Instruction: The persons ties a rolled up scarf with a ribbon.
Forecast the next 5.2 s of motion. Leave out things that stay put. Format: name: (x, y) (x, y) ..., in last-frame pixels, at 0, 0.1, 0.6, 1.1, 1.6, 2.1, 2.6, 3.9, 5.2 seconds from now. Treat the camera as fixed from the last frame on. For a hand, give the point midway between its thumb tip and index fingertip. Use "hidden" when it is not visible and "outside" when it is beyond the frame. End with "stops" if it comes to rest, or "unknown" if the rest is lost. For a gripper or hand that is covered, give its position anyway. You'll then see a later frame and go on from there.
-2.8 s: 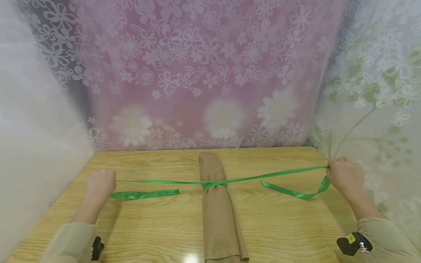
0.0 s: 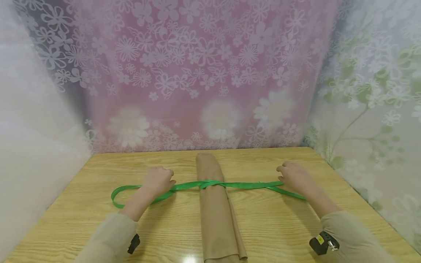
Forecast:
left hand: (177, 183) (180, 184) (189, 187) (202, 185) (202, 186) (193, 181) (183, 182) (197, 160) (206, 158)
right hand: (282, 176) (279, 176) (264, 181) (246, 184) (240, 189) (250, 179) (252, 175) (246, 163) (240, 155)

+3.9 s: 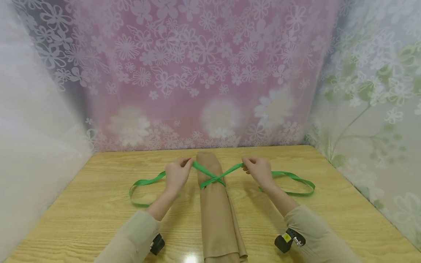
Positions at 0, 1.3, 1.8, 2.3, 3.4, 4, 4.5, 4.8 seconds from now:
left hand: (197, 159) (206, 157) (209, 159) (210, 160) (221, 155) (222, 156) (219, 155) (217, 156)
right hand: (247, 161) (240, 154) (236, 157) (233, 159) (221, 160) stops

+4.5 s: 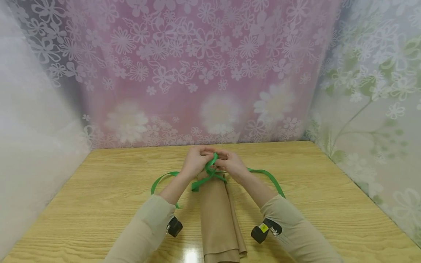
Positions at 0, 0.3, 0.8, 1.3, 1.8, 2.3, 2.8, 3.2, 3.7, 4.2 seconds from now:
right hand: (217, 157) (218, 155) (217, 156) (219, 162) (222, 166) (219, 166) (218, 163) (220, 167) (217, 168) (217, 163)

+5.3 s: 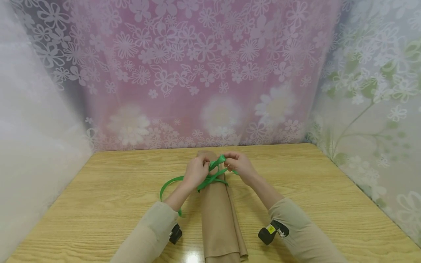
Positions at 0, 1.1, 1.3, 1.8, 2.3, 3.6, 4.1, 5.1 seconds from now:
left hand: (214, 163) (211, 162) (211, 162) (210, 163) (210, 163) (212, 164) (206, 163) (186, 169)
right hand: (227, 160) (240, 162) (243, 161) (252, 162) (260, 164) (276, 163) (279, 165) (289, 165)

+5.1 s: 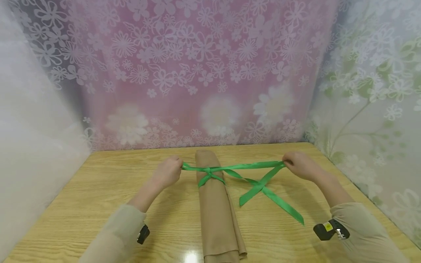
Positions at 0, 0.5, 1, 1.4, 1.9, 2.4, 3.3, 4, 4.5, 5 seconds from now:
left hand: (185, 168) (179, 175) (177, 178) (176, 182) (174, 183) (172, 185) (171, 179) (159, 171) (150, 172) (138, 172)
right hand: (287, 164) (293, 165) (297, 166) (301, 169) (303, 170) (302, 172) (299, 170) (301, 169) (308, 166) (311, 165)

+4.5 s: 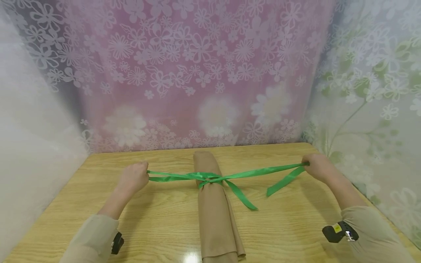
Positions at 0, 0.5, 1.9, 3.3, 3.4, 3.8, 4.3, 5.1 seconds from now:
left hand: (148, 174) (135, 173) (109, 178) (183, 180) (188, 180) (200, 180) (197, 183) (190, 182)
right hand: (306, 166) (310, 164) (309, 168) (272, 171) (266, 171) (243, 175) (235, 187) (240, 180)

